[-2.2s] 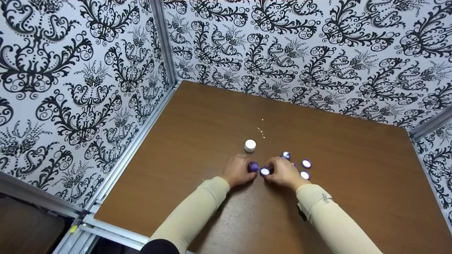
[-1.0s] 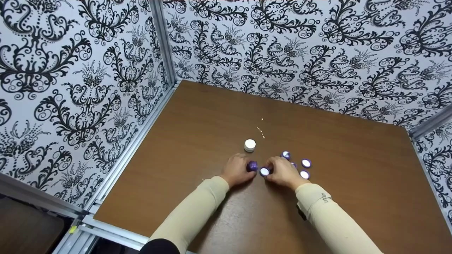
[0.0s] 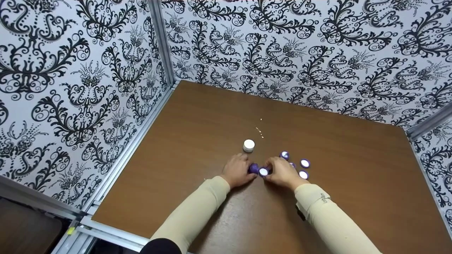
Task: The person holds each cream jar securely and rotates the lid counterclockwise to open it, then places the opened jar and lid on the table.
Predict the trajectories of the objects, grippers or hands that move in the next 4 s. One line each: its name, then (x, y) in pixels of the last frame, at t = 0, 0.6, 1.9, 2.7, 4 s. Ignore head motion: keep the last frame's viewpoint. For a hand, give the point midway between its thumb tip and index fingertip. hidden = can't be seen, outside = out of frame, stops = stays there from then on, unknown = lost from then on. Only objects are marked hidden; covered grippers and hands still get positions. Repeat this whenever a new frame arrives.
left hand: (255, 172) (255, 172) (254, 171) (250, 169) (249, 149)

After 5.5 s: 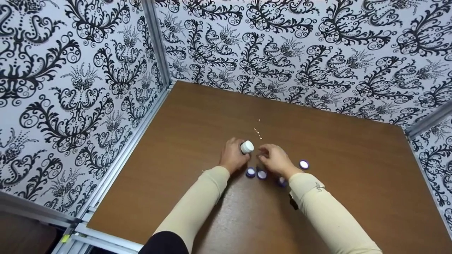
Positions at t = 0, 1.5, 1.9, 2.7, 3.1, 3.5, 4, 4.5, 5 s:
white cream jar: (245, 148) (252, 153) stops
white jar lid: (249, 146) (257, 151) stops
left hand: (248, 152) (255, 159) stops

